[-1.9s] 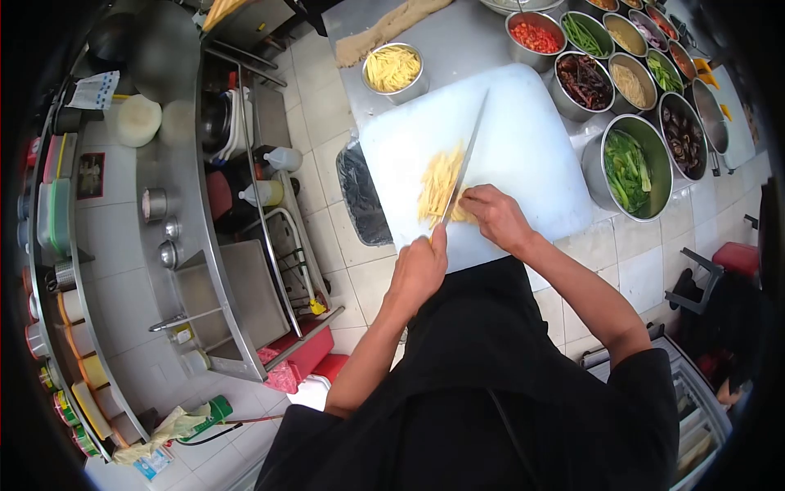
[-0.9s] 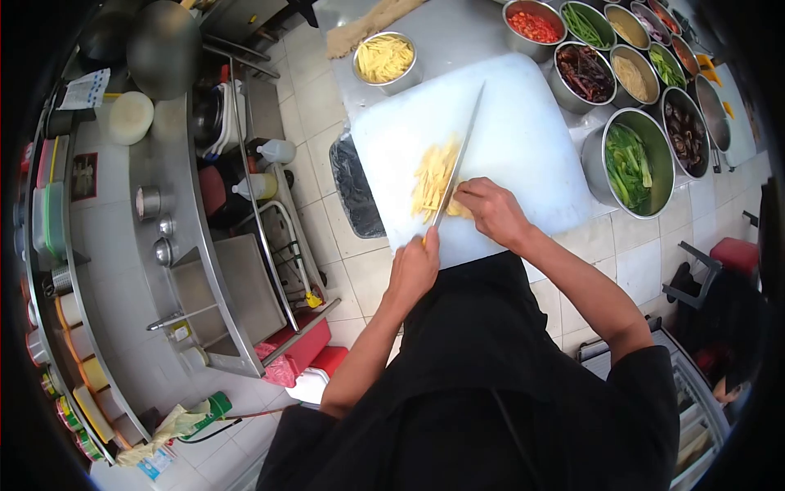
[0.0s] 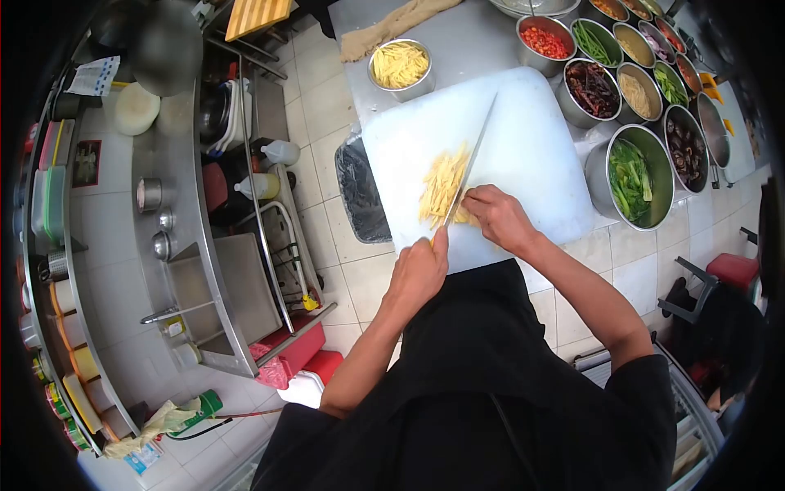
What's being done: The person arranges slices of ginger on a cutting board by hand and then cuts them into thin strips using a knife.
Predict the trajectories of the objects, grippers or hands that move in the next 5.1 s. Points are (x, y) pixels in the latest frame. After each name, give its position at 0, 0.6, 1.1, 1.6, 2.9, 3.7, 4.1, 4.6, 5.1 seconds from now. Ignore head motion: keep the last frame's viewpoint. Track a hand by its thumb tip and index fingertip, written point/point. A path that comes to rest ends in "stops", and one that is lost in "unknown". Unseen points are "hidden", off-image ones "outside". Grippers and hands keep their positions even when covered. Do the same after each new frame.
long kitchen knife with yellow handle: (466, 174) (470, 166) (467, 178) (462, 198) (464, 199) (470, 182) (470, 183) (477, 164) (485, 149)
left hand: (441, 229)/(430, 255) (444, 219)/(435, 248) (441, 239)/(431, 261) (433, 262)/(423, 289) (435, 261)/(424, 287) (444, 245)/(433, 268) (442, 244)/(430, 271) (451, 217)/(439, 243) (458, 206)/(446, 231)

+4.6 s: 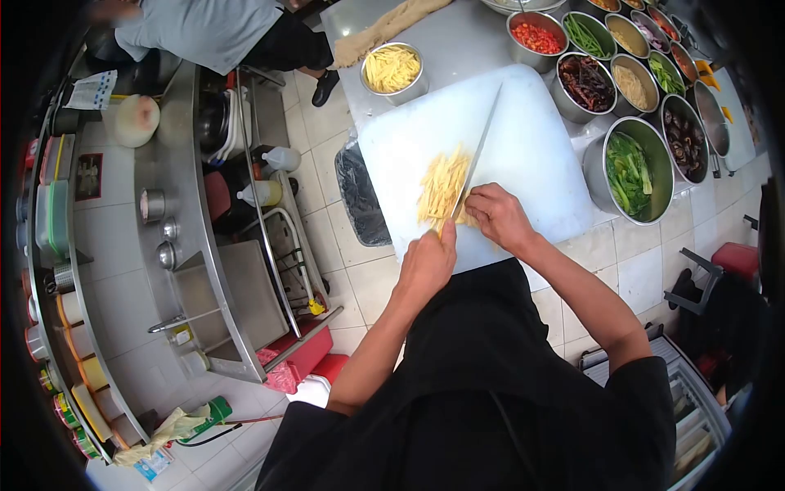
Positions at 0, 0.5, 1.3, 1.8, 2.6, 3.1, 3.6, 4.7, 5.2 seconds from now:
long kitchen knife with yellow handle: (472, 164) (481, 149) (471, 178) (476, 158) (471, 185) (477, 156) (470, 190) stops
stack of ginger slices: (466, 215) (470, 214) (470, 216) (469, 215) (470, 216) (481, 216) stops
left hand: (448, 219)/(438, 245) (455, 207)/(445, 233) (447, 237)/(435, 262) (454, 213)/(441, 238) (449, 245)/(438, 268) (456, 209)/(443, 234) (445, 251)/(436, 278) (453, 246)/(442, 269) (455, 251)/(443, 274)
right hand: (475, 206)/(470, 201) (475, 206)/(471, 202) (472, 205)/(471, 200) (473, 206)/(472, 202) (474, 209)/(472, 204) (489, 202)/(482, 194) (496, 214)/(478, 203) stops

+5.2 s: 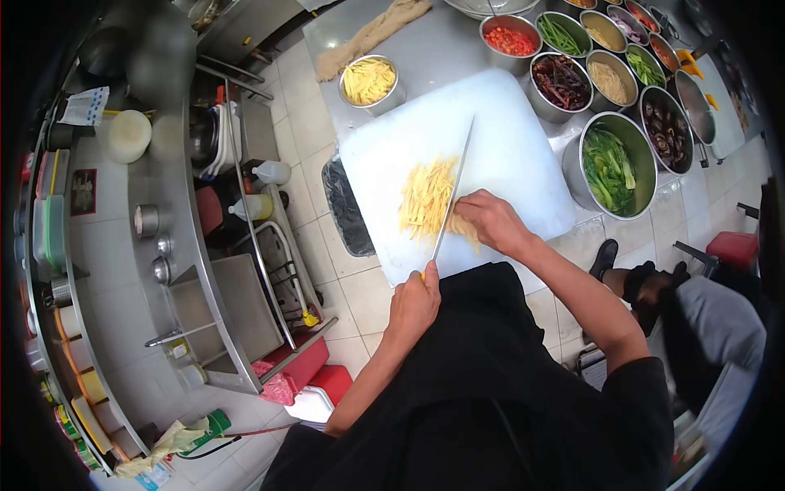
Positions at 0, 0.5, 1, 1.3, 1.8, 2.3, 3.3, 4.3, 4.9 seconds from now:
long kitchen knife with yellow handle: (453, 195) (453, 199) (455, 188) (463, 157) (461, 164) (458, 176) (457, 189) (456, 202) (460, 189)
left hand: (435, 257)/(426, 280) (434, 261)/(424, 285) (436, 250)/(427, 274) (443, 215)/(435, 240) (443, 227)/(436, 251) (442, 241)/(433, 263) (438, 246)/(430, 273) (437, 264)/(428, 288) (443, 249)/(434, 271)

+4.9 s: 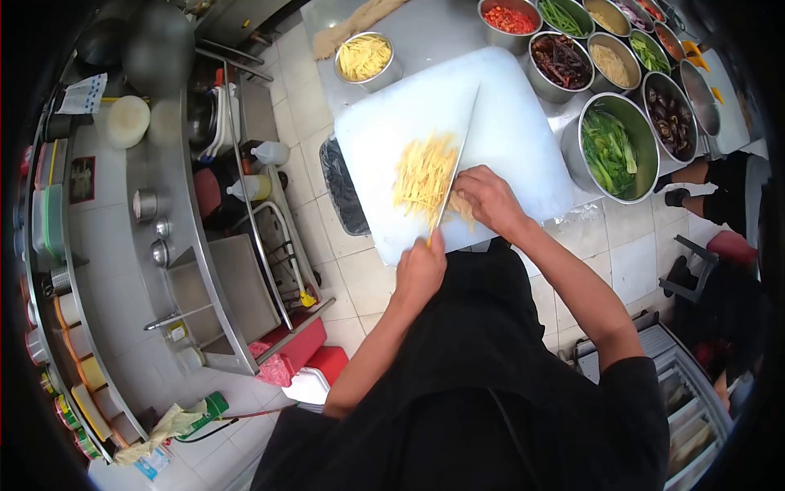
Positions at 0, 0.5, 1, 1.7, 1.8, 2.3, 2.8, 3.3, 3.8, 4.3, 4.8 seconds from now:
long kitchen knife with yellow handle: (456, 166) (454, 174) (453, 184) (463, 145) (464, 139) (465, 138) (466, 137) (467, 138) (467, 136) (457, 183) (461, 174)
left hand: (438, 226)/(428, 249) (434, 238)/(425, 263) (431, 248)/(422, 271) (443, 210)/(434, 233) (443, 199)/(434, 226) (444, 198)/(434, 224) (447, 199)/(437, 223) (450, 201)/(442, 224) (451, 194)/(442, 219) (437, 248)/(428, 272) (441, 234)/(432, 260)
right hand: (465, 190)/(459, 184) (464, 190)/(459, 183) (465, 190)/(461, 185) (463, 192)/(460, 185) (464, 190)/(461, 184) (463, 191)/(462, 185) (464, 191)/(462, 186) (465, 189)/(463, 184) (494, 204)/(468, 191) stops

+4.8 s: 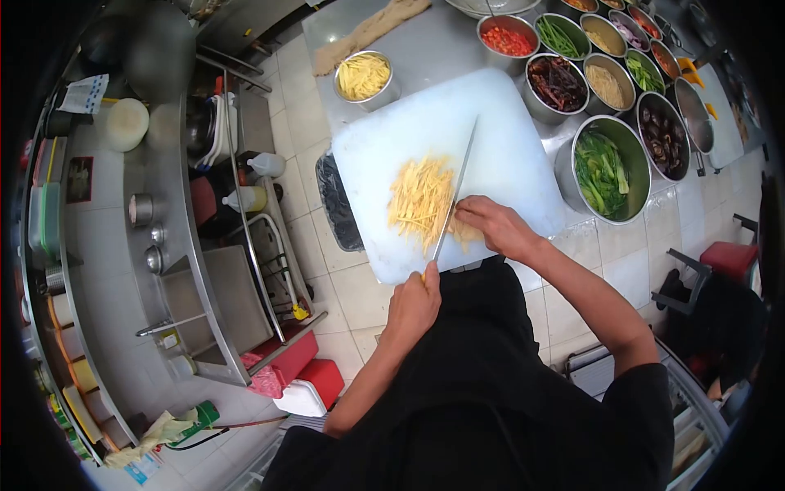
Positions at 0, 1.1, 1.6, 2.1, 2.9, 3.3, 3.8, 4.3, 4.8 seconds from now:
long kitchen knife with yellow handle: (455, 195) (458, 192) (458, 197) (459, 196) (470, 157) (469, 165) stops
left hand: (434, 254)/(425, 279) (439, 254)/(429, 278) (437, 258)/(429, 281) (440, 259)/(431, 284) (450, 216)/(440, 242) (455, 232)/(444, 252) (451, 233)/(441, 255) (452, 236)/(443, 261) (452, 231)/(443, 252)

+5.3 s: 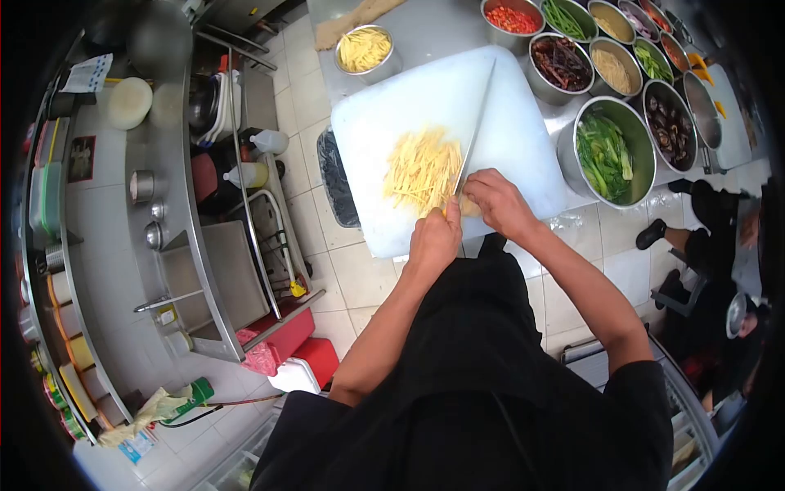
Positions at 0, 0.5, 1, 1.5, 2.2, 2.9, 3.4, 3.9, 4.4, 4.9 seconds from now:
long kitchen knife with yellow handle: (472, 139) (473, 139) (471, 147) (471, 154) (467, 167) (473, 143) (472, 148) (471, 161) (471, 159) (470, 167)
left hand: (451, 202)/(441, 226) (450, 204)/(439, 229) (448, 207)/(438, 233) (450, 215)/(439, 240) (446, 235)/(436, 259) (452, 207)/(442, 235) (453, 210)/(444, 233) (448, 223)/(439, 252) (450, 223)/(439, 249) (447, 233)/(438, 260)

